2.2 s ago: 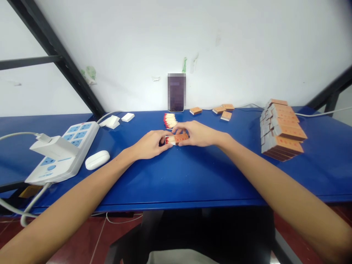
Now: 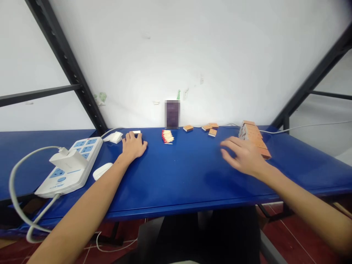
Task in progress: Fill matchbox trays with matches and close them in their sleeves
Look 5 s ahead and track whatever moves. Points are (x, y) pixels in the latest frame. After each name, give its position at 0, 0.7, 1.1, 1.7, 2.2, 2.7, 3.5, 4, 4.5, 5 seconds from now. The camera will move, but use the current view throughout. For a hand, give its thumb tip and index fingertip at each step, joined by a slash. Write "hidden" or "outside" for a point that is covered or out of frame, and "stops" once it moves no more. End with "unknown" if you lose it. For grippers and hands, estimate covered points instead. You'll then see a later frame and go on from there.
white matchbox tray: (136, 133) (152, 139) (160, 146) (173, 159) stops
left hand: (145, 140)/(140, 135) (154, 144)/(154, 140) (173, 164)/(178, 166) (166, 148)/(165, 150) (166, 146)/(164, 147) (166, 149)/(170, 146) (156, 139)/(160, 141) (155, 145)/(156, 144) (163, 150)/(164, 149) (168, 147)/(164, 146)
right hand: (224, 150)/(219, 146) (189, 131)/(189, 131) (174, 143)/(169, 138) (173, 144)/(169, 136) (172, 145)/(170, 144) stops

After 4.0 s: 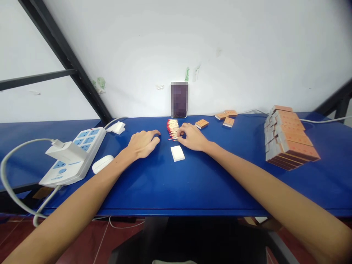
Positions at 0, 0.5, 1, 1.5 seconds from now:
left hand: (157, 137)/(160, 135) (166, 143)/(168, 141) (172, 140)/(168, 138) (171, 141)/(170, 141)

